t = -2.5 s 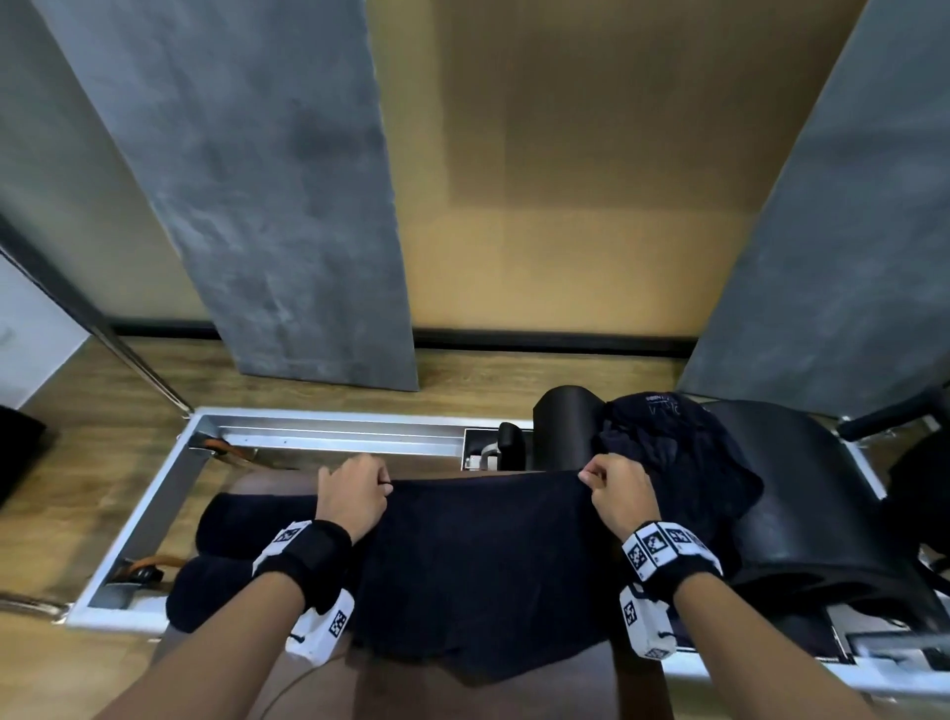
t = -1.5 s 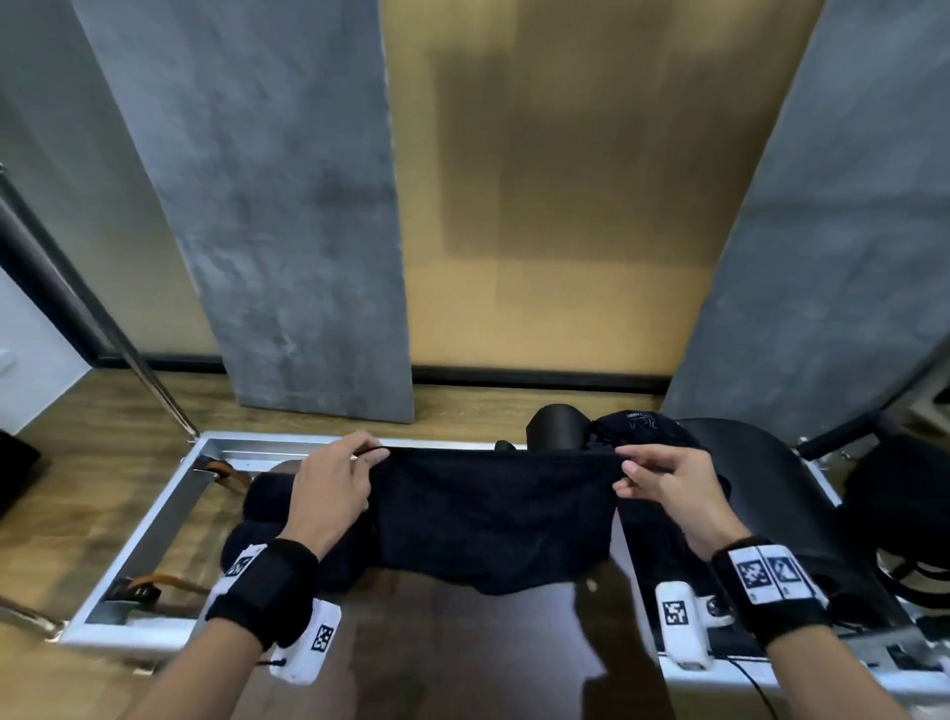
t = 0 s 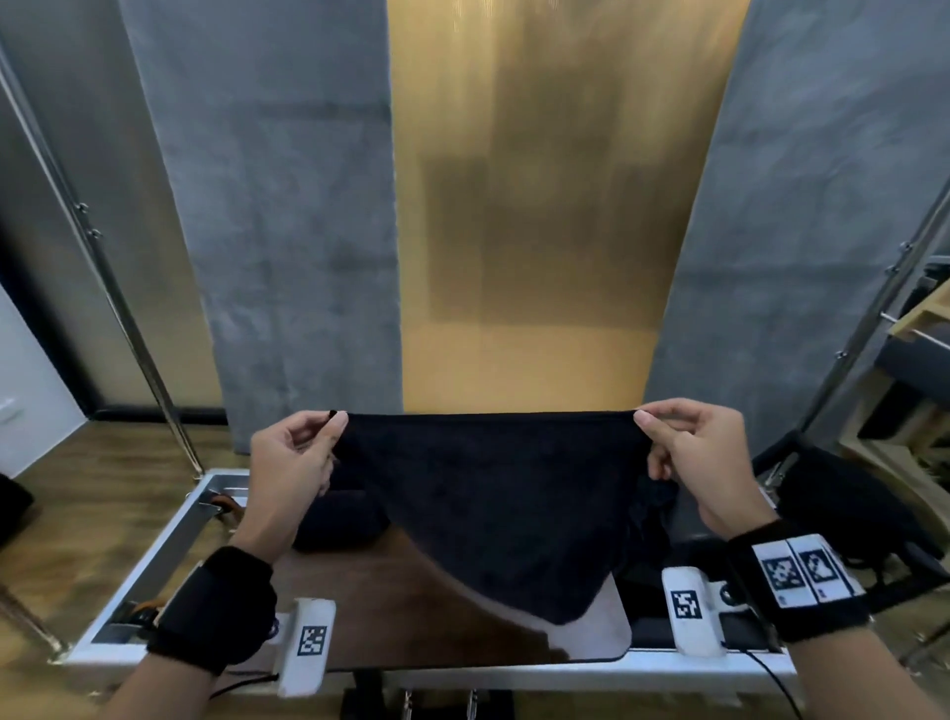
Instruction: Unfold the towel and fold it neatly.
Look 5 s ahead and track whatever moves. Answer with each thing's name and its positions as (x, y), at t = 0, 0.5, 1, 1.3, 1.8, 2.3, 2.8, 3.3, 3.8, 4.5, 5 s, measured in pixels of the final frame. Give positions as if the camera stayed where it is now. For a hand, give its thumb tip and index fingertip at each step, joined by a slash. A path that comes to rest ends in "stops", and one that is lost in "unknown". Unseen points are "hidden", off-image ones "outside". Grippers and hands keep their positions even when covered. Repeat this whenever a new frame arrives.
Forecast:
dark navy towel with white logo: (502, 497) (491, 465) (483, 563) (481, 571) (498, 580) (495, 579) (490, 577) (491, 581) (493, 571) (481, 570) (482, 561)
left hand: (337, 416)/(339, 427) (358, 402)/(367, 408) (380, 593)/(384, 620) (417, 567)/(407, 584) (495, 563)/(492, 493) (491, 569)/(488, 497) (490, 569)/(488, 498) (494, 570)/(489, 497) (491, 554)/(484, 513) (406, 701)/(414, 643) (392, 634)/(404, 631)
right hand: (640, 413)/(638, 420) (622, 393)/(619, 397) (589, 604)/(587, 618) (581, 551)/(582, 564) (558, 500)/(556, 500) (562, 487)/(561, 487) (573, 472)/(572, 476) (588, 481)/(582, 474) (581, 493)/(586, 475) (560, 702)/(540, 631) (565, 684)/(557, 637)

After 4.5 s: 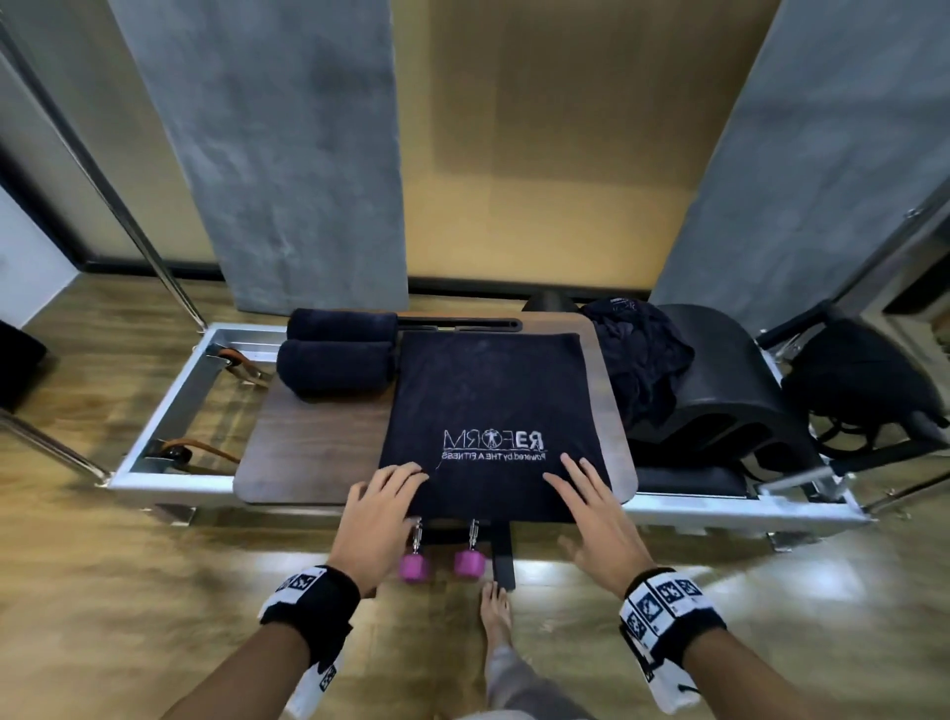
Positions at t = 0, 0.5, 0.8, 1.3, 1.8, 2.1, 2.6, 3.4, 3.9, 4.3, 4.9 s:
dark navy towel with white logo: (491, 422) (492, 414) (495, 414) (502, 388) (508, 392) (510, 397) (507, 402) (509, 401) (507, 400) stops
left hand: (418, 530)/(425, 483) (403, 476)/(415, 473) (407, 444)/(416, 444) (429, 327)/(430, 323) (516, 388)/(509, 396) (507, 397)/(501, 397) (485, 491)/(482, 461) (461, 454)/(467, 450) (477, 458)/(469, 464) (474, 436)/(463, 453) (484, 434)/(485, 434)
right hand: (563, 535)/(548, 477) (570, 521)/(565, 483) (596, 480)/(584, 468) (589, 345)/(592, 341) (576, 368)/(564, 367) (564, 431)/(553, 435) (543, 505)/(538, 483) (552, 487)/(545, 473) (551, 459)/(547, 448) (540, 478)/(545, 467) (551, 438)/(533, 414)

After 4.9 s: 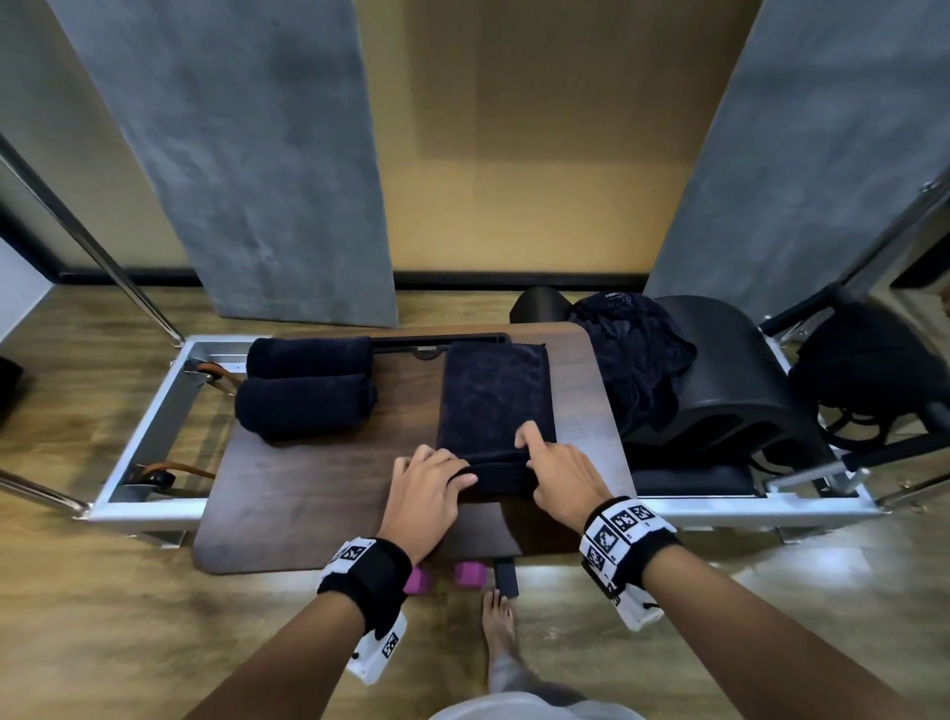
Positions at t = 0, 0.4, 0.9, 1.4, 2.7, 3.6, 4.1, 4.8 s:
dark navy towel with white logo: (496, 422) (497, 414) (501, 406) (499, 401) (500, 370) (385, 457) (290, 451) (289, 444)
left hand: (467, 473)/(469, 471) (468, 446)/(472, 447) (468, 433)/(475, 427) (485, 423)/(474, 400) (467, 348)/(452, 361) (340, 425)/(329, 431) (235, 423)/(233, 434) (246, 422)/(252, 445)
right hand: (542, 475)/(521, 449) (518, 471)/(513, 449) (507, 458)/(517, 427) (526, 417)/(520, 399) (524, 340)/(546, 359) (415, 421)/(421, 420) (331, 436)/(369, 424) (330, 422)/(351, 426)

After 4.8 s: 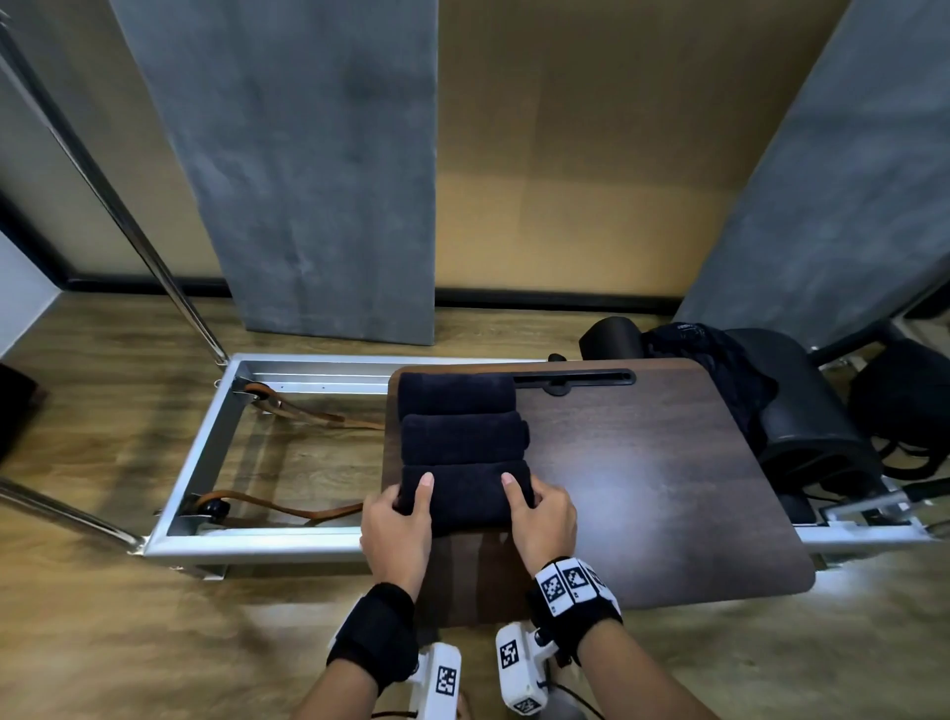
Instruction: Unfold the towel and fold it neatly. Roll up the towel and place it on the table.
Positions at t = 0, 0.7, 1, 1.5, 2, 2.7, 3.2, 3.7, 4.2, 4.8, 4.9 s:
dark navy towel with white logo: (721, 371) (721, 371) (721, 371) (721, 371) (721, 371) (721, 371) (738, 359) (785, 348) (922, 370) outside outside
left hand: (425, 474)/(423, 496) (431, 518)/(404, 494) (435, 511)/(411, 508) (702, 516)/(680, 523) (892, 529)/(888, 536) (792, 400)/(780, 403) (739, 377)/(736, 380) (823, 358)/(807, 344) outside outside outside
right hand: (508, 473)/(515, 475) (512, 502)/(527, 478) (526, 504)/(546, 482) (689, 534)/(683, 531) (916, 548)/(904, 546) (840, 418)/(831, 415) (797, 382)/(789, 383) (819, 369)/(802, 358) outside outside outside

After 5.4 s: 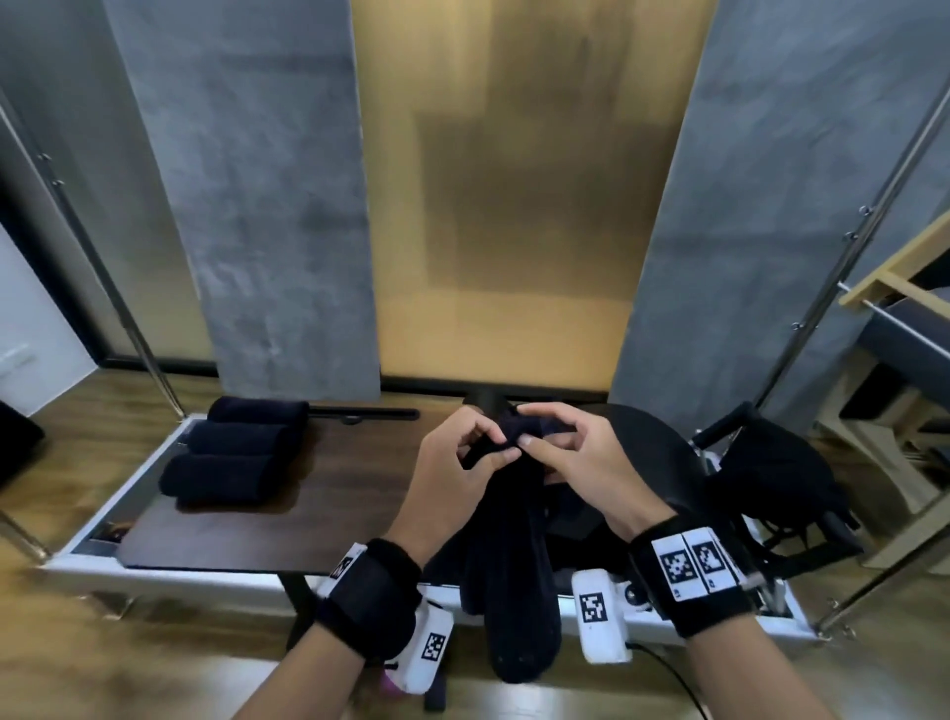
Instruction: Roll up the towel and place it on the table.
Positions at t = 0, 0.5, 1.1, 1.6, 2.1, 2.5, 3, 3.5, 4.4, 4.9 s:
dark navy towel with white logo: (512, 549) (346, 619) (295, 668) (295, 604) (275, 628) (293, 614) (358, 490) (390, 472) (370, 490) (366, 501)
left hand: (507, 454)/(492, 451) (366, 550)/(352, 513) (258, 581)/(268, 578) (169, 552)/(168, 552) (129, 498)/(111, 497) (174, 446)/(182, 443) (279, 385)/(286, 389) (328, 398)/(333, 399) (302, 508)/(303, 513) (277, 551)/(273, 554)
right hand: (516, 441)/(513, 413) (389, 498)/(376, 471) (323, 497)/(323, 463) (432, 488)/(435, 484) (455, 484)/(460, 481) (467, 458)/(473, 457) (468, 393)/(467, 394) (470, 400)/(471, 403) (437, 518)/(433, 518) (448, 558)/(448, 561)

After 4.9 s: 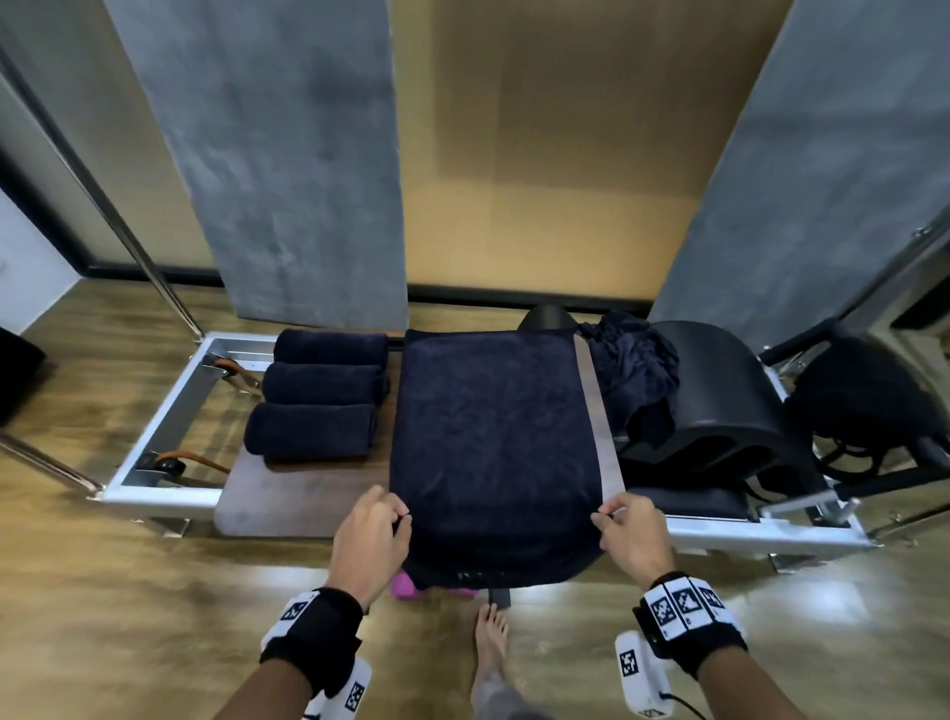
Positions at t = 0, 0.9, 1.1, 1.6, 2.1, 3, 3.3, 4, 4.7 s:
dark navy towel with white logo: (496, 457) (496, 446) (496, 441) (497, 430) (496, 432) (499, 380) (499, 388) (502, 377) (506, 314)
left hand: (404, 516)/(404, 522) (432, 451)/(419, 451) (415, 447)/(416, 454) (455, 519)/(444, 490) (414, 501)/(423, 501) (419, 321)/(415, 322) (422, 329)/(419, 332) (415, 320)/(416, 319) (364, 261)/(371, 253)
right hand: (596, 517)/(601, 523) (568, 458)/(583, 456) (574, 448)/(583, 455) (566, 497)/(566, 487) (552, 541)/(566, 502) (582, 320)/(587, 323) (574, 339)/(573, 331) (589, 319)/(584, 311) (672, 270)/(661, 274)

